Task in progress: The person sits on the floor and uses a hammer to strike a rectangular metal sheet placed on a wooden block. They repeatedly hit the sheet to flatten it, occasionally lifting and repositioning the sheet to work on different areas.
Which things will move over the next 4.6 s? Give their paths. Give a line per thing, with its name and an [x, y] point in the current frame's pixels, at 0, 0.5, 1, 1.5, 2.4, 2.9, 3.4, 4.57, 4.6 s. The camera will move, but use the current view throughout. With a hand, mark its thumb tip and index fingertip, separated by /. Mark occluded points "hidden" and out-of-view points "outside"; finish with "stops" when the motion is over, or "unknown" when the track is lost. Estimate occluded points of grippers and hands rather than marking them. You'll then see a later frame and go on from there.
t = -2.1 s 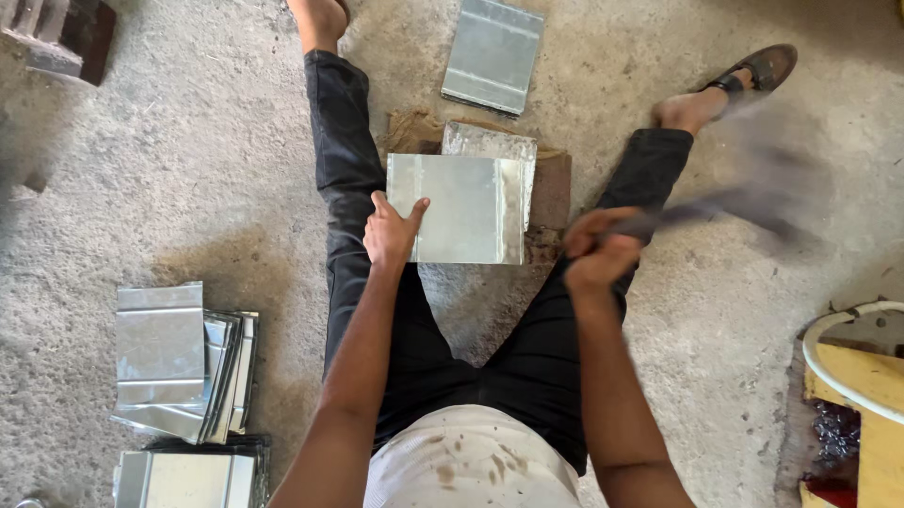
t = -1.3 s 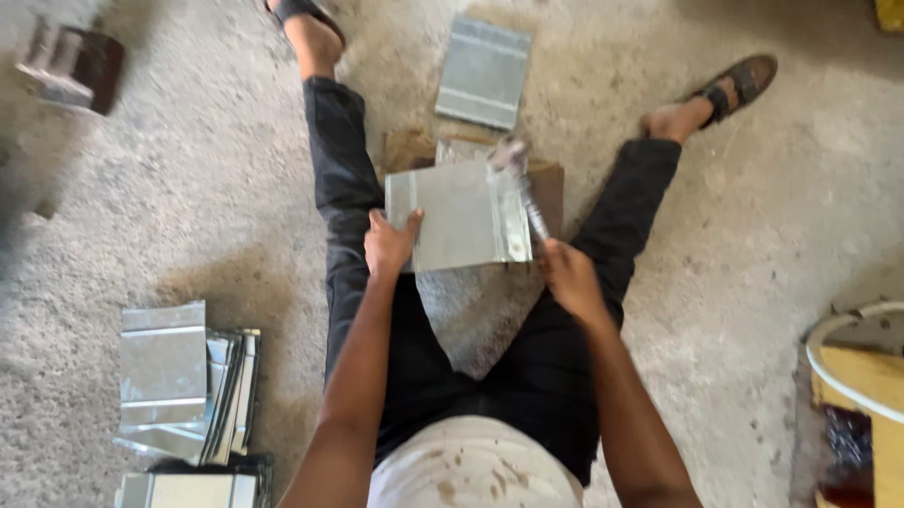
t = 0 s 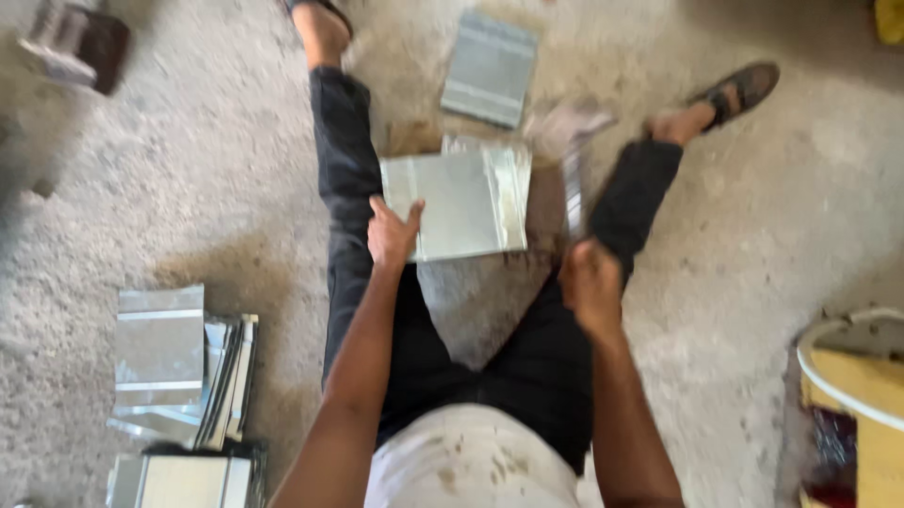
steel hammer: [573, 176] [534, 185] [533, 204] [647, 245] [610, 165] [534, 211] [539, 201] [539, 221] [523, 221]
rectangular metal sheet: [453, 205] [454, 192] [449, 198] [451, 196] [455, 190] [459, 197] [456, 199] [453, 186] [454, 188]
left hand: [422, 199]/[383, 201] [422, 196]/[384, 198] [418, 195]/[381, 199] [429, 197]/[383, 198] [427, 198]/[388, 197] [427, 198]/[389, 197] [424, 199]/[390, 201] [422, 184]/[388, 183] [421, 184]/[388, 183]
right hand: [584, 246]/[574, 272] [549, 225]/[539, 249] [538, 246]/[537, 255] [575, 265]/[566, 261] [612, 252]/[591, 272] [540, 256]/[536, 275] [542, 248]/[542, 261] [554, 259]/[551, 266] [548, 256]/[546, 268]

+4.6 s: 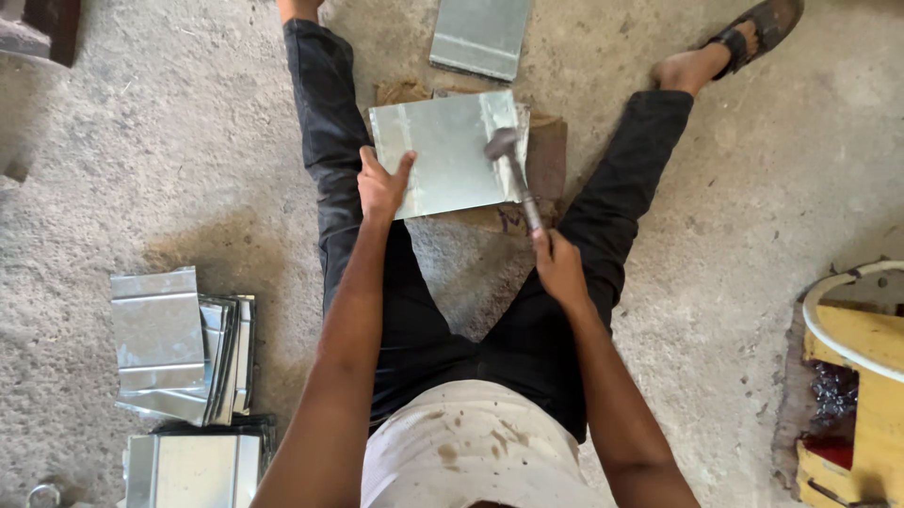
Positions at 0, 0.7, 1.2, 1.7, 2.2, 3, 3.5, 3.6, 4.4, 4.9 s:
steel hammer: [521, 188] [555, 172] [527, 188] [553, 204] [663, 258] [544, 209] [528, 219] [546, 217] [651, 176] [626, 168]
right hand: [547, 225]/[546, 236] [569, 236]/[564, 249] [541, 237]/[543, 245] [544, 252]/[542, 260] [604, 286]/[579, 267] [557, 255]/[553, 263] [549, 269]/[549, 274] [558, 266]/[551, 279] [597, 251]/[577, 253] [580, 237]/[565, 242]

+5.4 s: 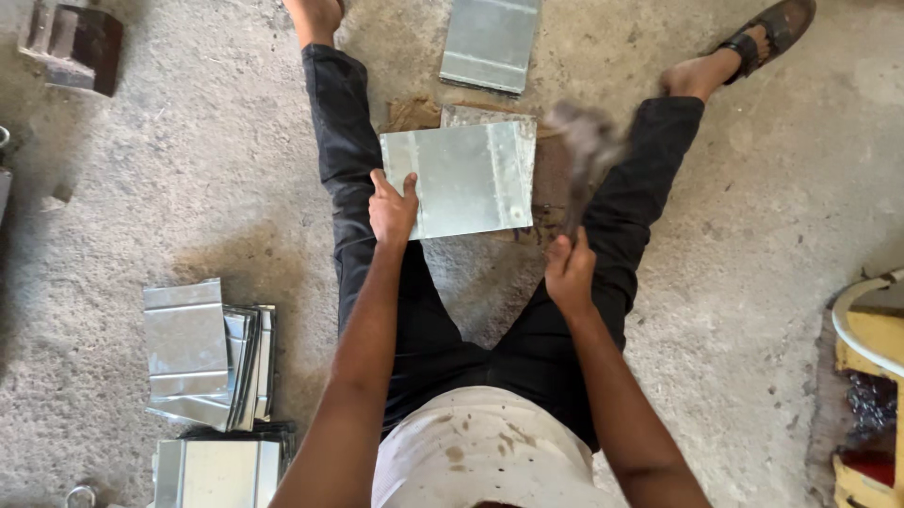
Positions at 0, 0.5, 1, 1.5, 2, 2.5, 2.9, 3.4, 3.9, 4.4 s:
steel hammer: [581, 183] [528, 192] [533, 197] [526, 222] [570, 221] [534, 198] [539, 194] [537, 206] [548, 211] [515, 189]
rectangular metal sheet: [456, 181] [451, 172] [451, 169] [446, 170] [442, 189] [443, 183] [441, 180] [439, 172] [436, 165] [448, 198]
left hand: [413, 175]/[384, 174] [407, 170]/[378, 171] [407, 164]/[379, 166] [403, 159]/[374, 162] [394, 172]/[368, 168] [397, 170]/[369, 167] [394, 165]/[367, 163] [392, 161]/[366, 162] [391, 159]/[363, 161] [395, 188]/[376, 188]
right hand: [558, 233]/[560, 231] [553, 237]/[557, 242] [538, 253]/[541, 260] [545, 273]/[545, 284] [570, 274]/[567, 287] [542, 243]/[544, 250] [552, 244]/[552, 254] [542, 251]/[543, 262] [546, 267]/[546, 278] [537, 225]/[535, 226]

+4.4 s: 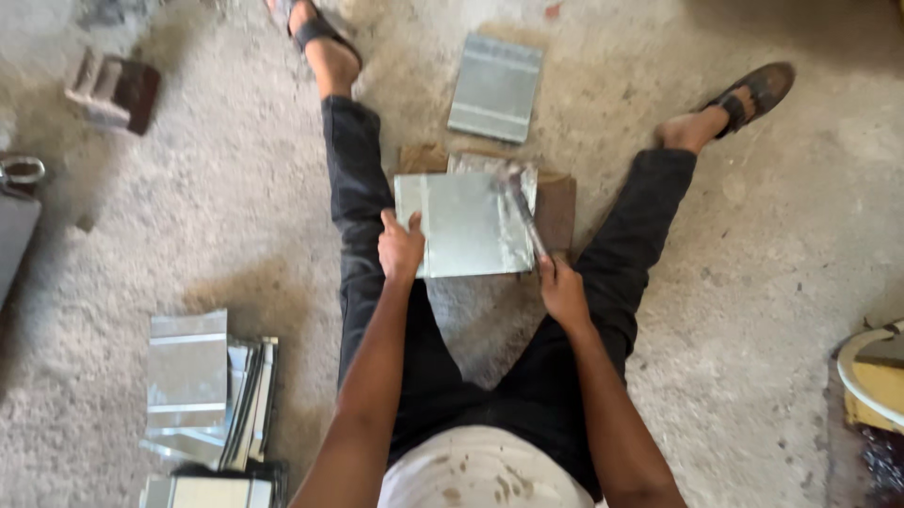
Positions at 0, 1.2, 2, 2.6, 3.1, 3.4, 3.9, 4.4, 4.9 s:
steel hammer: [527, 219] [560, 242] [544, 243] [559, 215] [557, 226] [554, 228] [559, 245] stops
rectangular metal sheet: [463, 224] [447, 118] [506, 72] stops
ridged rectangular metal sheet: [186, 371] [186, 371] [186, 371] [186, 371] [186, 371] [167, 362] [167, 338] [184, 325] [392, 156]
left hand: [413, 213]/[396, 213] [443, 120]/[414, 115] [443, 129]/[438, 130] [267, 320]/[239, 320] [222, 333]/[185, 345] [210, 344]/[189, 327] [193, 346]/[151, 397] [191, 345]/[187, 376] [386, 221]/[385, 202]
right hand: [547, 253]/[546, 255] [541, 280]/[546, 296] [523, 280]/[532, 299] [530, 256]/[534, 271] [531, 258]/[532, 270] [528, 261]/[531, 279] [533, 280]/[536, 297] [534, 279]/[540, 283] [550, 256]/[542, 265]

